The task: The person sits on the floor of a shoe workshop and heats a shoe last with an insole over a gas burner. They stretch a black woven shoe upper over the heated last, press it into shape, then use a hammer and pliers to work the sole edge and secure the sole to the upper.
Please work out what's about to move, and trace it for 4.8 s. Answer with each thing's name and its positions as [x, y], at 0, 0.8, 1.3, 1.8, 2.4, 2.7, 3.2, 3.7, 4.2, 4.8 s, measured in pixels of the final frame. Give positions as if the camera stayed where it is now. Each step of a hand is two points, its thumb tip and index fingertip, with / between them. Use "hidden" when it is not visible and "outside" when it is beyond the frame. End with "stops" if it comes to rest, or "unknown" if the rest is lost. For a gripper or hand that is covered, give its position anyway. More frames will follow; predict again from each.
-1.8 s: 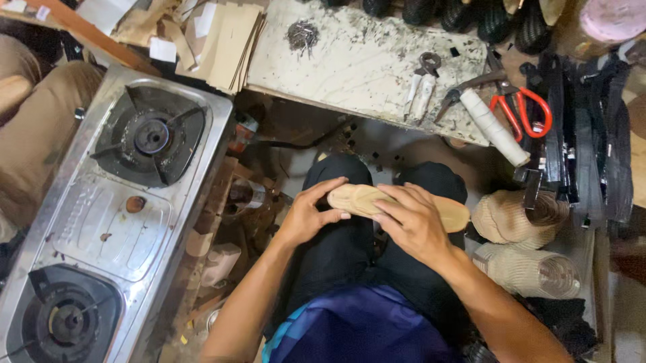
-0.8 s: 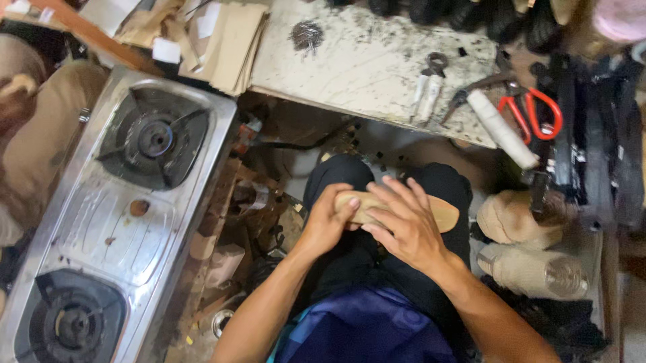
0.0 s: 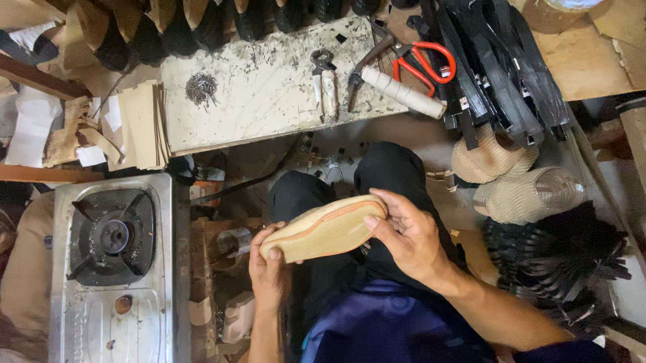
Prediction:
wooden shoe last with tan insole: [323, 230] [363, 201] [351, 198] [343, 193] [348, 199] stops
hammer with white wrapped handle: [396, 89] [396, 89] [396, 89] [396, 89] [396, 89] [396, 89] [396, 89] [396, 89] [395, 112] [376, 215]
left hand: [275, 248]/[272, 228] [325, 207]/[319, 197] [319, 205]/[312, 197] [309, 201]/[302, 192] stops
right hand: [370, 222]/[372, 193] [348, 155]/[346, 137] [200, 88]/[197, 83] [211, 79]/[200, 70] [333, 200]/[334, 196] [328, 197]/[328, 195] [324, 202]/[330, 197] [340, 139]/[344, 124] [386, 129]/[387, 114] [370, 222]/[365, 213]

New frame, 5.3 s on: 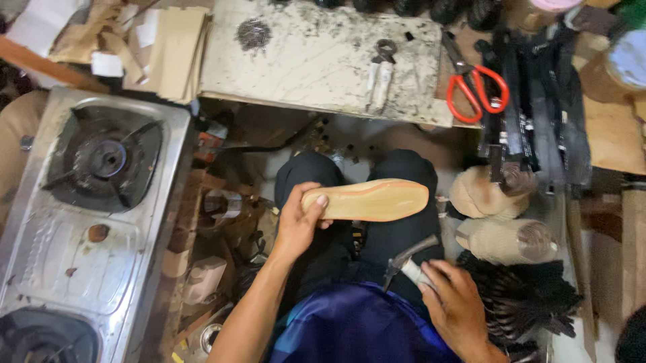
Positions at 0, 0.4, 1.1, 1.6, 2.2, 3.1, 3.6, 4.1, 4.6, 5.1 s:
wooden shoe last with tan insole: [365, 201] [377, 221] [345, 238] [328, 226] [327, 219] [362, 235] stops
hammer with white wrapped handle: [422, 277] [415, 272] [415, 272] [415, 272] [415, 272] [415, 272] [415, 272] [414, 279] [413, 247] [411, 239]
left hand: [324, 197]/[321, 187] [332, 240]/[332, 223] [338, 207]/[341, 192] [315, 185]/[323, 173] [316, 183]/[324, 172] [377, 197]/[375, 177] [381, 212]/[384, 196] [378, 212]/[377, 208] [378, 211]/[378, 206] [382, 222]/[375, 196]
right hand: [422, 284]/[427, 260] [420, 224]/[431, 194] [358, 209]/[358, 190] [247, 39]/[246, 23] [224, 6]/[229, 4] [377, 171]/[374, 171] [380, 204]/[379, 202] [396, 278]/[405, 246] [403, 254]/[407, 234] [407, 250]/[409, 228]

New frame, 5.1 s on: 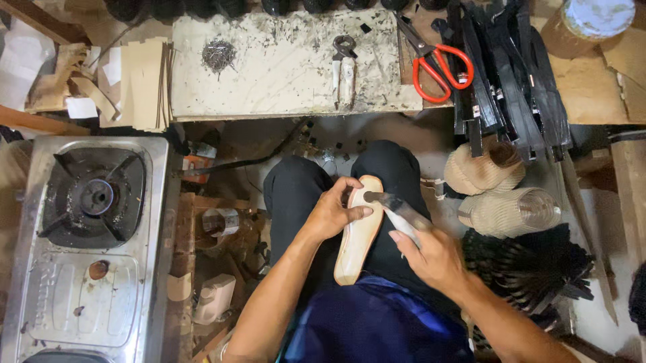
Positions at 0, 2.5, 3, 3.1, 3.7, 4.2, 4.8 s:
wooden shoe last with tan insole: [358, 230] [351, 253] [352, 252] [350, 253] [348, 251] [350, 250] [320, 235]
hammer with white wrapped handle: [404, 224] [410, 113] stops
left hand: [373, 212]/[362, 187] [356, 235]/[356, 221] [356, 236]/[355, 221] [355, 235]/[353, 222] [351, 236]/[350, 220] [351, 232]/[351, 218] [290, 214]/[287, 196]

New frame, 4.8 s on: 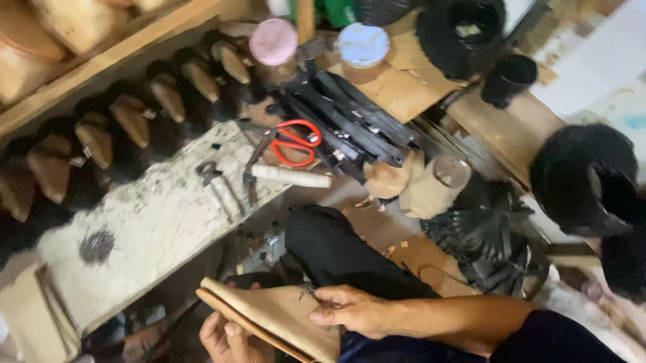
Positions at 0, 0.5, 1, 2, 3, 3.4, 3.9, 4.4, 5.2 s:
wooden shoe last with tan insole: [278, 318] [225, 246] outside outside outside [169, 314] [267, 305] [279, 298] [281, 285]
black woven shoe upper: [382, 10] [382, 10] [382, 10] [382, 10] [382, 10] [382, 10] [382, 10] [382, 10] [358, 24]
left hand: [235, 322]/[224, 308] [242, 303]/[235, 296] [216, 324]/[204, 322] [212, 319]/[204, 315] [223, 318]/[214, 313] [233, 315]/[227, 307] [234, 337]/[219, 328] [258, 334]/[225, 333] [258, 317]/[224, 314]
right hand: [316, 317]/[308, 313] [253, 236]/[246, 215] outside outside outside/[31, 362] [182, 276]/[186, 283] [299, 288]/[281, 274] [369, 130]/[370, 105] [367, 78]/[375, 71]

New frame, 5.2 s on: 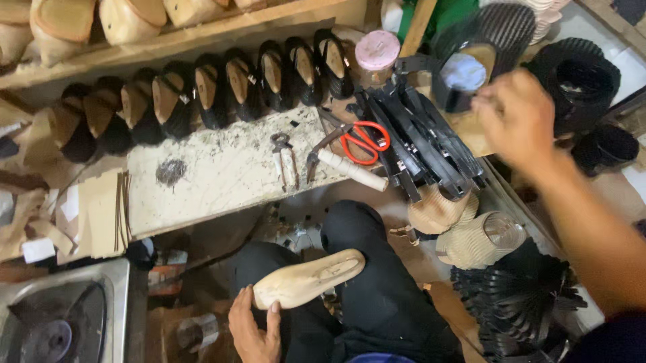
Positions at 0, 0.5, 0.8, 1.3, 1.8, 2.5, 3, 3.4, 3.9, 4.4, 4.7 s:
wooden shoe last with tan insole: [308, 279] [306, 267] [306, 274] [306, 275] [312, 268] [309, 267] [309, 266] [312, 283] [318, 313] [326, 320] [328, 330]
black woven shoe upper: [482, 52] [310, 288] [289, 290] [289, 306] [302, 285] [295, 274] [296, 274] [302, 290] [315, 308] [321, 314] [324, 319]
left hand: [276, 300]/[248, 283] [273, 305]/[275, 282] [262, 312]/[260, 300] [260, 307]/[258, 293] [262, 301]/[267, 284] [254, 276]/[255, 283] [251, 284]/[249, 290] [248, 311]/[241, 318] [249, 347]/[244, 354] [259, 346]/[257, 347] [258, 345]/[258, 349]
right hand: [471, 106]/[482, 102] [378, 287]/[369, 268] [366, 309]/[354, 283] [360, 323]/[341, 298] [368, 286]/[369, 273] [356, 260]/[354, 237] [365, 253]/[356, 236] [364, 268]/[356, 238] [363, 303]/[356, 270] [373, 312]/[363, 291] [375, 322]/[363, 289]

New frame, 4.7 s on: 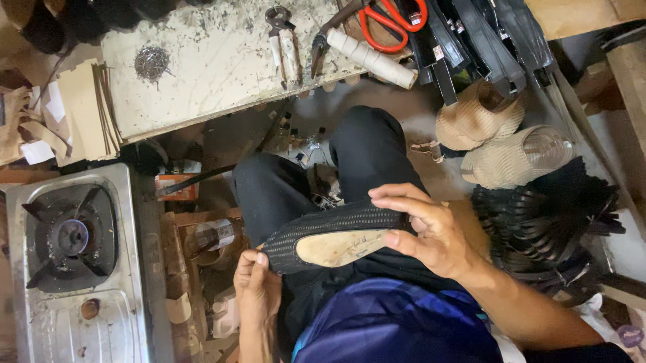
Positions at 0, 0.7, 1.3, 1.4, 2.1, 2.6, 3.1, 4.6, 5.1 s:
wooden shoe last with tan insole: [333, 244] [319, 249] [319, 243] [319, 245] [321, 227] [340, 220] [356, 195] [351, 171] [326, 200]
black woven shoe upper: [328, 234] [324, 239] [324, 233] [324, 234] [317, 221] [335, 214] [346, 201] [348, 161] [318, 187]
left hand: [261, 253]/[262, 256] [253, 254]/[255, 255] [257, 254]/[258, 256] [255, 255]/[257, 256] [252, 258]/[250, 261] [265, 251]/[263, 254] [282, 211]/[278, 215] [308, 204]/[288, 185] [291, 155]/[298, 144]
right hand: [386, 240]/[376, 205] [395, 207]/[380, 205] [393, 198]/[386, 197] [390, 198]/[385, 199] [400, 207]/[389, 182] [393, 212]/[394, 170] [416, 189]/[418, 148] [343, 186]/[346, 153] [309, 172]/[302, 153]

